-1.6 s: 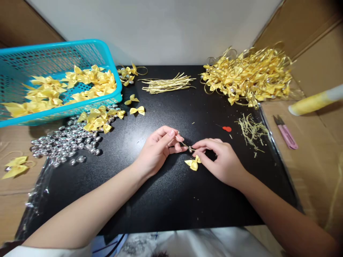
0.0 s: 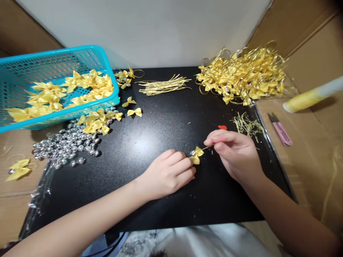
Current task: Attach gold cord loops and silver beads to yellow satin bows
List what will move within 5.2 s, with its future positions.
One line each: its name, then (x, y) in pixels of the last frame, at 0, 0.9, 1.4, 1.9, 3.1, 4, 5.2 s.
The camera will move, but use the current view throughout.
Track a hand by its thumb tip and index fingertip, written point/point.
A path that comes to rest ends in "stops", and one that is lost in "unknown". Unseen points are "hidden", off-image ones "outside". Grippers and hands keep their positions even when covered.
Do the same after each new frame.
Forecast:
yellow satin bow with gold tie: (196, 155) (200, 158) (198, 162) (192, 152) (193, 155) (193, 156) (191, 161)
silver bead: (192, 153) hidden hidden (195, 157) (191, 159) (192, 160) hidden
left hand: (194, 173)/(196, 171) (214, 161)/(211, 155) (203, 165)/(220, 157) (197, 156)/(207, 146) (198, 156)/(193, 157) (194, 152)/(187, 147) (210, 165)/(206, 153)
right hand: (213, 145)/(210, 145) (264, 162)/(262, 162) (266, 124)/(257, 124) (257, 124)/(255, 125) (249, 119)/(254, 116) (252, 119)/(255, 115) (248, 149)/(251, 144)

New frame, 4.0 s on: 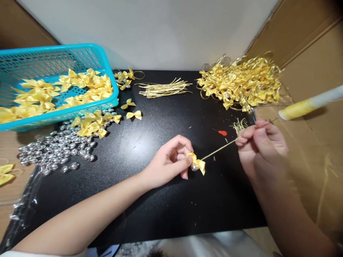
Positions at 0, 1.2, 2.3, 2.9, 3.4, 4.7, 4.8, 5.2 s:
yellow satin bow with gold tie: (196, 163) (194, 168) (191, 148) (196, 152) (195, 151) stops
silver bead: (195, 167) hidden hidden hidden hidden (195, 155) (195, 154) (193, 150)
left hand: (196, 158)/(189, 153) (213, 171)/(207, 159) (193, 150)/(189, 153) (197, 155)/(191, 158) (194, 157)/(192, 159) (189, 155)/(192, 155) (190, 155)/(193, 155) (190, 152)/(191, 155)
right hand: (256, 128)/(259, 124) (257, 160)/(260, 156) (209, 160)/(211, 155) (204, 159)/(211, 163) (203, 161)/(210, 166) (202, 152)/(201, 148) (203, 151)/(201, 145) (218, 137)/(218, 139)

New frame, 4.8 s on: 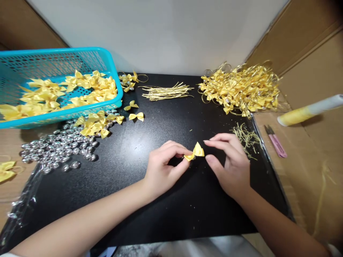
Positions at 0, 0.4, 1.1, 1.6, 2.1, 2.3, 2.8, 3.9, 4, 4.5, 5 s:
yellow satin bow with gold tie: (195, 152) (193, 151) (190, 139) (185, 136) (185, 135) (184, 135) (192, 153) (192, 149) (193, 148) stops
silver bead: (195, 157) (193, 152) (190, 144) (186, 139) (184, 136) (180, 138) (190, 156) (189, 152) (191, 151) stops
left hand: (190, 157)/(193, 158) (190, 154)/(191, 157) (190, 141)/(194, 146) (185, 136)/(183, 128) (184, 136)/(183, 137) (182, 135)/(179, 137) (194, 151)/(188, 150) (194, 155)/(198, 149) (194, 157)/(199, 149) (195, 158)/(202, 148) (191, 149)/(197, 139)
right hand: (204, 154)/(201, 148) (219, 140)/(218, 142) (209, 81)/(214, 81) (188, 138)/(190, 132) (183, 139)/(185, 138) (189, 130)/(189, 129) (205, 93)/(201, 95) (203, 92)/(200, 96) (203, 94)/(200, 97) (200, 102)/(200, 99) (205, 97)/(205, 96)

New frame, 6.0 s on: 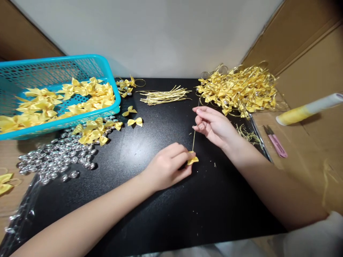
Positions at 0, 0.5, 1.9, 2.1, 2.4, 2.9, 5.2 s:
yellow satin bow with gold tie: (192, 159) hidden (193, 170) stops
left hand: (192, 162)/(195, 160) (190, 172)/(188, 177) unknown
right hand: (195, 112)/(194, 110) (184, 126)/(183, 127) (183, 131)/(184, 130) (183, 131)/(184, 130) (183, 131)/(184, 130) (184, 124)/(185, 125) (184, 90)/(182, 91)

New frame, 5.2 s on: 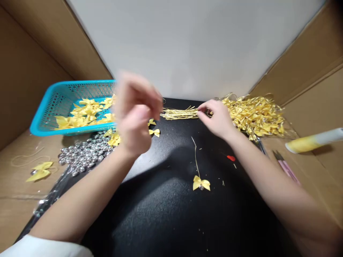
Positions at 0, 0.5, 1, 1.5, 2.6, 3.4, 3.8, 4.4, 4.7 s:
gold cord length: hidden hidden (188, 131) (196, 156) (204, 172) (205, 172) (203, 183) (207, 185) (205, 186)
left hand: (166, 112)/(168, 116) (181, 140)/(178, 144) (180, 129)/(176, 129) (188, 152)/(181, 158) (198, 173)/(202, 167) (194, 179)/(198, 158) (195, 182)/(206, 165) (207, 180)/(206, 179) (205, 177)/(205, 180)
right hand: (199, 111)/(197, 112) (188, 115)/(187, 117) (200, 131)/(199, 134) (206, 160)/(203, 167) (209, 173)/(212, 171) (209, 172)/(213, 174) (207, 172)/(209, 175) (209, 170)/(212, 174) (208, 173)/(213, 177)

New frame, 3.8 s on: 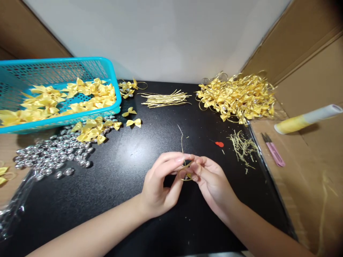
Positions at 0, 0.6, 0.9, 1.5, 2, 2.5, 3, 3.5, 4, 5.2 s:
yellow satin bow with gold tie: (188, 174) (188, 174) (188, 174) (188, 174) (188, 174) (188, 174) (186, 175) (184, 169) (184, 170) (184, 166)
gold cord length: (186, 176) (191, 176) (190, 177) (186, 179) (189, 179) (195, 178) (189, 176) (187, 178) (190, 184) (188, 164)
left hand: (179, 174)/(184, 159) (192, 171)/(191, 170) (190, 167)/(190, 171) (187, 169)/(189, 170) (188, 172)/(189, 173) (185, 174)/(189, 170) (182, 173)/(181, 171) (182, 170)/(178, 172) (185, 168)/(178, 181) (182, 170)/(177, 180)
right hand: (191, 163)/(195, 165) (193, 161)/(198, 163) (192, 164)/(198, 167) (191, 165)/(194, 166) (192, 168)/(192, 176) (192, 166)/(195, 179) (190, 166)/(194, 178) (191, 168)/(188, 177) (191, 168)/(187, 179) (188, 169)/(183, 162)

